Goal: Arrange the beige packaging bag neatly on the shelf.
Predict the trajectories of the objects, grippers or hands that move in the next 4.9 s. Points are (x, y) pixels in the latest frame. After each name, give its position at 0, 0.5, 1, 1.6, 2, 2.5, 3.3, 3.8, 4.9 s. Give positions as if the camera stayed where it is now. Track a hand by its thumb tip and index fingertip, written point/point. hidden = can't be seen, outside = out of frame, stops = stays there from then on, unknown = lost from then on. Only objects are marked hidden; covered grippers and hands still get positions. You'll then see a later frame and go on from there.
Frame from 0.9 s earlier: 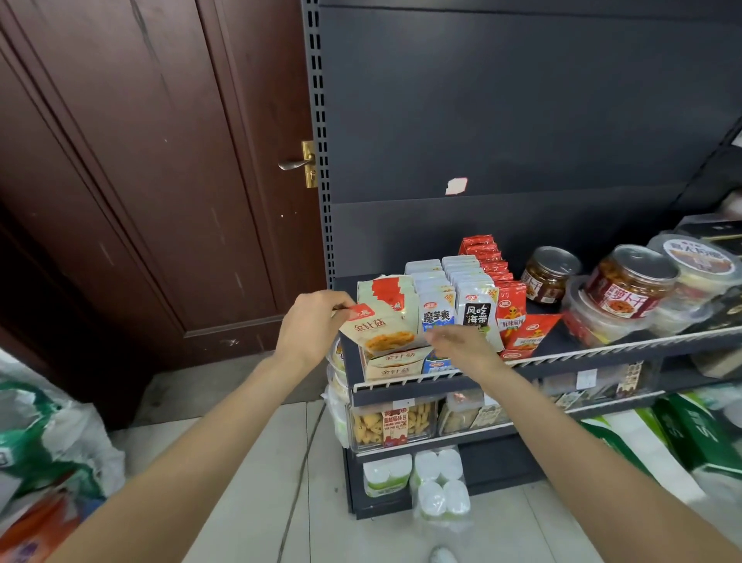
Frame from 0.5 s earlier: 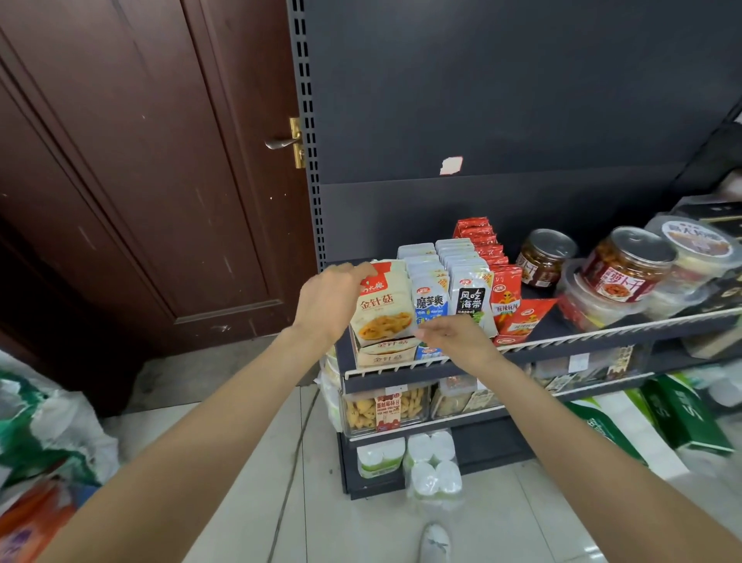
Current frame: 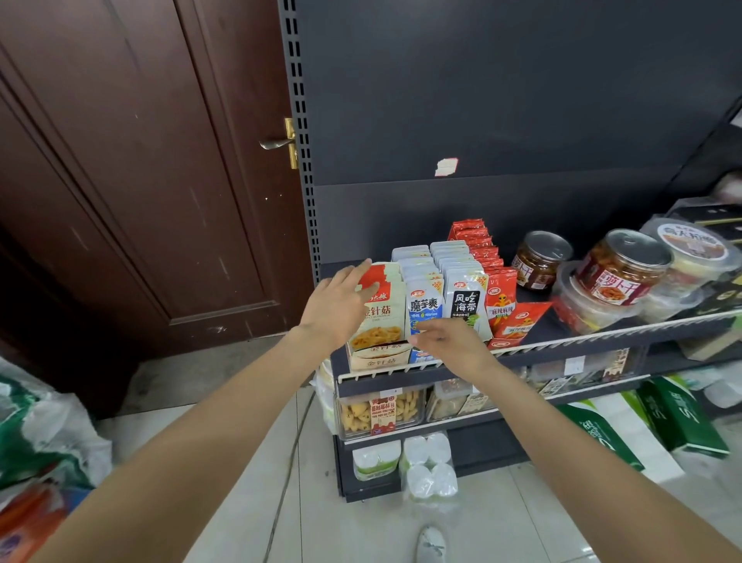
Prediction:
beige enoki mushroom snack bag: (381, 346) (388, 347) (385, 330) (374, 310) (377, 270) (382, 268) (359, 282) (351, 314) (362, 341)
left hand: (363, 304)/(378, 274) (387, 347)/(396, 330) (379, 326)/(384, 321) (340, 270)/(352, 262) (337, 245)/(348, 233) (341, 289)/(328, 229) (302, 264)/(310, 253) (339, 266)/(340, 269) (396, 327)/(396, 305)
right hand: (407, 335)/(413, 323) (407, 336)/(408, 336) (416, 312)/(411, 337) (418, 299)/(407, 299) (422, 284)/(414, 286) (423, 301)/(432, 235) (411, 288)/(399, 271) (410, 340)/(413, 321) (411, 330)/(411, 326)

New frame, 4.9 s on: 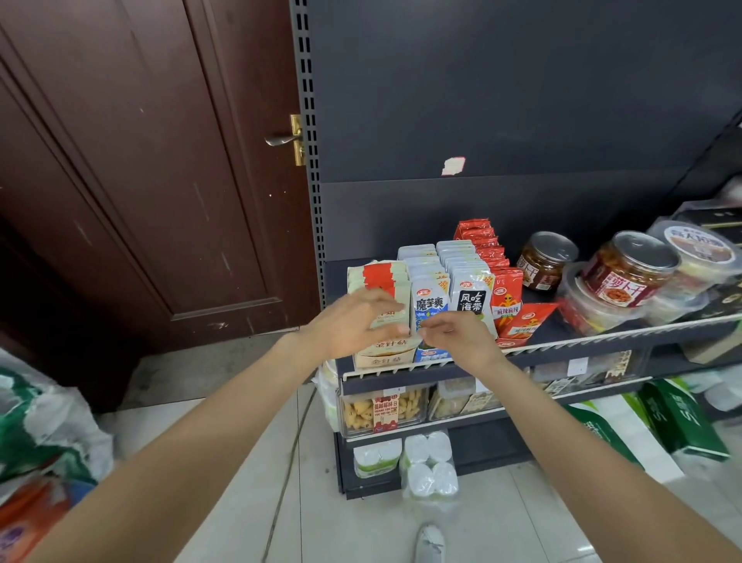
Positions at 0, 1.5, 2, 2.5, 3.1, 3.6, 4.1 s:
beige enoki mushroom snack bag: (388, 341) (387, 276) (379, 278) (372, 299) (382, 317) stops
left hand: (404, 326)/(403, 304) (335, 293)/(334, 228) (318, 278)/(336, 261) (354, 257)/(364, 260) (359, 286)/(366, 280) (357, 292)/(369, 276) (357, 303)/(367, 272)
right hand: (418, 329)/(418, 325) (430, 286)/(435, 228) (428, 282)/(424, 259) (398, 284)/(393, 267) (417, 294)/(410, 298) (407, 286)/(404, 282) (398, 294)/(398, 269)

